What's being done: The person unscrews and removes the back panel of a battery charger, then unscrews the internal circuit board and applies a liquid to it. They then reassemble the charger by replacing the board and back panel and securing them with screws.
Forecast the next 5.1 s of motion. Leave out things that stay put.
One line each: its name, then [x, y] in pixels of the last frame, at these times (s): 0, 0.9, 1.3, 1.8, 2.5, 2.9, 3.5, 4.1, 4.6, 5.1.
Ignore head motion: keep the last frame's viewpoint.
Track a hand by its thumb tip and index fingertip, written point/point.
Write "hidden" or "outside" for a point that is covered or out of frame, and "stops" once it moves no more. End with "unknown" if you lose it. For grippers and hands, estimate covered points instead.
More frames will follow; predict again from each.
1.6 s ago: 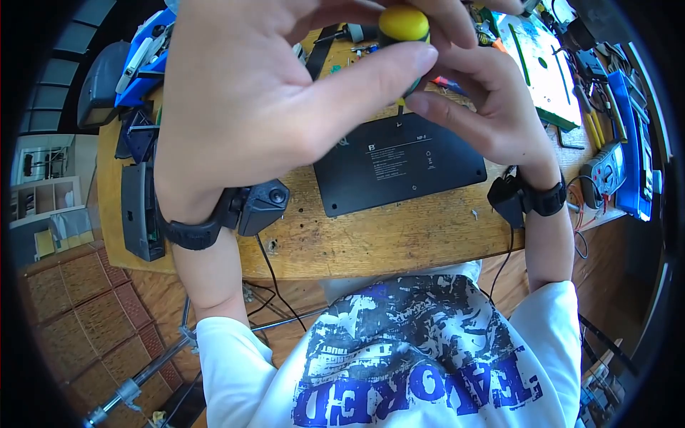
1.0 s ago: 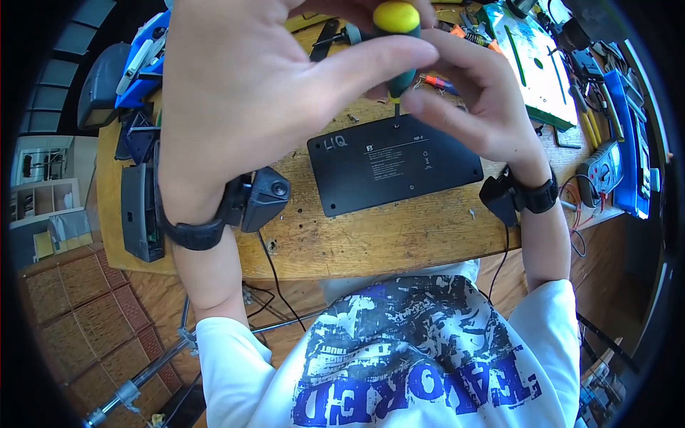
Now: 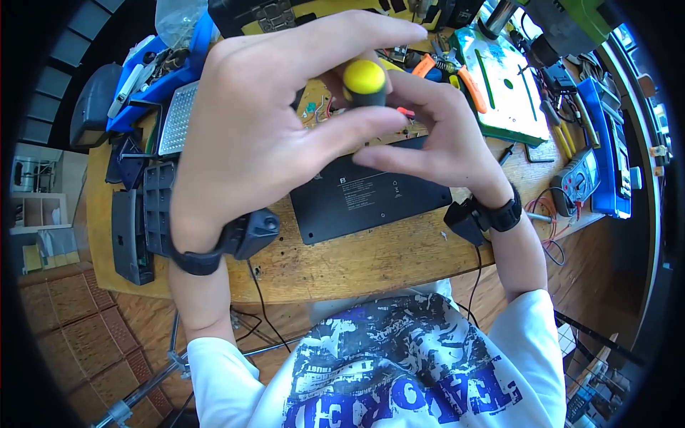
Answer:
green and yellow screwdriver: [365, 93] [376, 110] [383, 100] [375, 104] [380, 106] [375, 101] [376, 100] [376, 110] [367, 95] [366, 100]
left hand: [389, 130]/[425, 53] [391, 139]/[391, 78] [387, 127]/[409, 71] [391, 143]/[397, 81] [398, 121]/[406, 66] [402, 127]/[402, 60] [403, 125]/[386, 71] [397, 122]/[415, 50] [401, 121]/[413, 14] [386, 124]/[393, 26]
right hand: [358, 150]/[358, 107] [368, 160]/[367, 128] [375, 158]/[370, 121] [371, 158]/[365, 127] [370, 153]/[373, 118] [372, 144]/[369, 118] [373, 146]/[374, 110] [376, 146]/[368, 116] [369, 151]/[365, 109] [369, 142]/[366, 112]

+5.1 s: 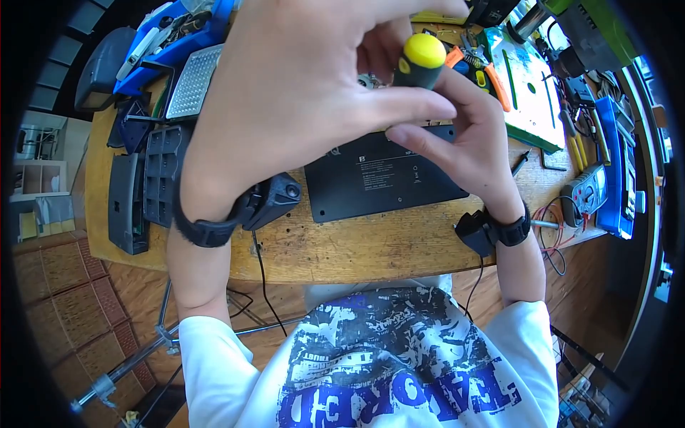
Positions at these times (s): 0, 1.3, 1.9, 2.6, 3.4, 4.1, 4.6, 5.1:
green and yellow screwdriver: [416, 71] [411, 53] [360, 7] [335, 56] [307, 124] [409, 149] [405, 153] [391, 139]
black charger body with green circuit board: [386, 179] [386, 179] [383, 178] [382, 180] [390, 178] [378, 177] [375, 175] [374, 172]
left hand: [434, 98]/[452, 5] [468, 105]/[497, 27] [448, 15]/outside [350, 175]/[347, 152] [356, 128]/[364, 69] [440, 177]/[421, 99] [426, 180]/[409, 108] [406, 145]/[390, 76]
right hand: [401, 119]/[400, 90] [390, 146]/[393, 107] [383, 139]/[403, 128] [396, 133]/[410, 131] [405, 126]/[399, 103] [415, 189]/[389, 119] stops

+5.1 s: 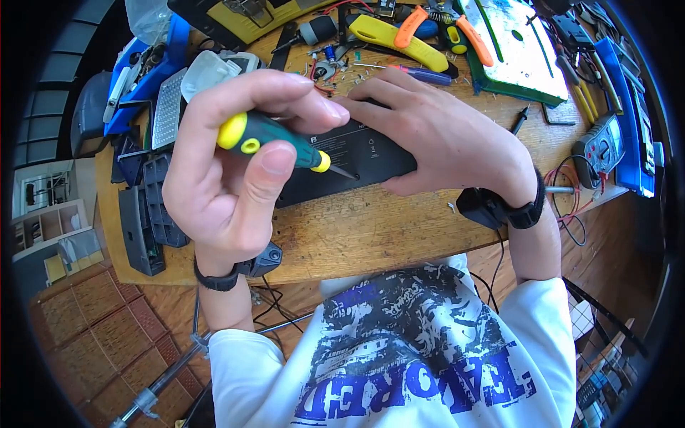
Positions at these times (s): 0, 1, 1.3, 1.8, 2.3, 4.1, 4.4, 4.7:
green and yellow screwdriver: [289, 148] [278, 131] [299, 152] [321, 176] hidden hidden [336, 156] [331, 152]
black charger back panel: [345, 158] [341, 155] [340, 154] [356, 155] [404, 151] [387, 149] [385, 148] [357, 152]
black charger body with green circuit board: [345, 163] [341, 159] [340, 158] [358, 159] hidden hidden hidden hidden
left hand: [293, 155]/[287, 73] [256, 105]/[265, 56] [285, 151]/[292, 60] [345, 206]/[327, 127] [347, 172]/[362, 84] unknown

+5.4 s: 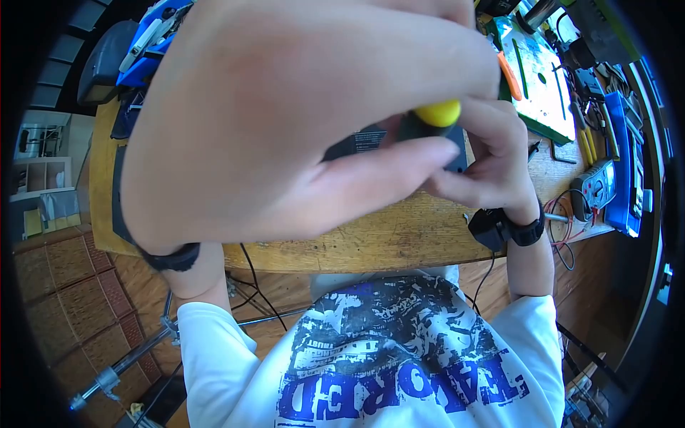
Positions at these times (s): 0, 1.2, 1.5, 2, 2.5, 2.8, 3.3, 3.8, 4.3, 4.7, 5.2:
green and yellow screwdriver: [428, 124] [388, 95] [327, 55] [278, 43] [275, 37] [210, 71] [235, 185] [237, 174] stops
black charger back panel: [375, 142] [378, 165] [378, 145] [378, 145] [378, 145] [380, 144] [380, 109] [415, 98] [446, 90] [464, 72] [446, 83]
black charger body with green circuit board: hidden [378, 169] [379, 150] [379, 150] [379, 150] [380, 148] [372, 130] [427, 96] [375, 106] [323, 98] [318, 100]
left hand: [368, 119]/[393, 65] [276, 99]/[285, 48] [243, 104]/[244, 53] [215, 94]/[209, 45] [205, 78]/[196, 31] [177, 92]/[168, 50] [209, 202]/[198, 183] [314, 190]/[288, 121] [405, 103]/[386, 66] [275, 63]/[356, 52] [262, 72]/[369, 51]
right hand: [414, 168]/[406, 123] [402, 176]/[404, 143] [403, 178]/[407, 161] [412, 137]/[415, 126] [425, 86]/[429, 68] [401, 193]/[374, 90] [409, 166]/[405, 52] [470, 65]/[405, 90] [441, 91]/[410, 78] [451, 80]/[446, 45] [449, 78]/[439, 81]

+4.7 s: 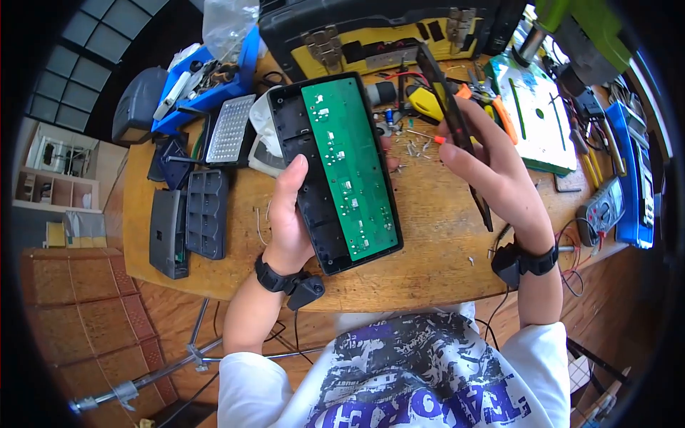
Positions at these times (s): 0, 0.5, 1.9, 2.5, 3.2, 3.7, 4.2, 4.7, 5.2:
green and yellow screwdriver: [271, 233] [271, 233] [271, 233] [271, 233] [271, 233] [271, 233] [271, 233] [271, 233] [310, 201]
black charger back panel: [455, 134] [443, 144] [437, 147] [502, 136] [462, 105] [456, 107] stops
black charger body with green circuit board: [337, 171] [333, 179] [350, 192] [341, 186] [344, 186] [342, 163] [409, 239] [382, 226] [384, 233]
left hand: [296, 149]/[363, 126] [288, 168]/[372, 128] [305, 190]/[395, 149] [286, 193]/[382, 141] [290, 171]/[381, 137] [332, 188]/[367, 147] [178, 165]/[236, 102] [281, 153]/[296, 134] [305, 216]/[305, 196]
right hand: [439, 148]/[441, 108] [442, 142]/[436, 143] [431, 147]/[428, 132] [513, 137]/[513, 113] [474, 95]/[475, 68] [381, 232]/[401, 115] [460, 262]/[421, 180] [431, 263]/[392, 186] [436, 266]/[396, 188]

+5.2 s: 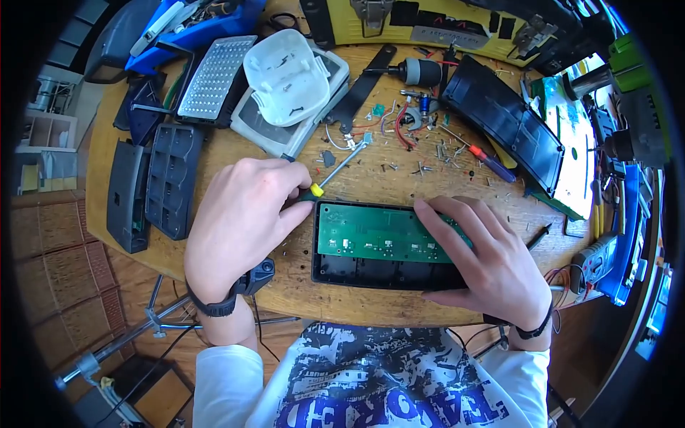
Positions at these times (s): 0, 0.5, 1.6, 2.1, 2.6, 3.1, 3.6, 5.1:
green and yellow screwdriver: [308, 194] [332, 216] [500, 201] [492, 199] stops
black charger body with green circuit board: [392, 247] [400, 247] [400, 247] [400, 247] [400, 247] [399, 244] [400, 243] [396, 225]
purple and red screwdriver: [487, 160] [487, 160] [487, 160] [491, 167] [525, 229] [448, 248] [442, 257] [434, 299]
left hand: [295, 209]/[300, 183] [327, 220]/[303, 179] [394, 189]/[391, 126] [353, 178]/[370, 126] [361, 294]/[378, 192] [365, 286]/[381, 187] [366, 284]/[381, 187] [433, 314]/[435, 302]
right hand: [440, 295]/[426, 204] [434, 296]/[450, 198] [504, 216]/[523, 207] [512, 190]/[524, 191] [557, 233]/[562, 180] [457, 255]/[481, 206] [460, 292]/[466, 236] [432, 277]/[431, 257]

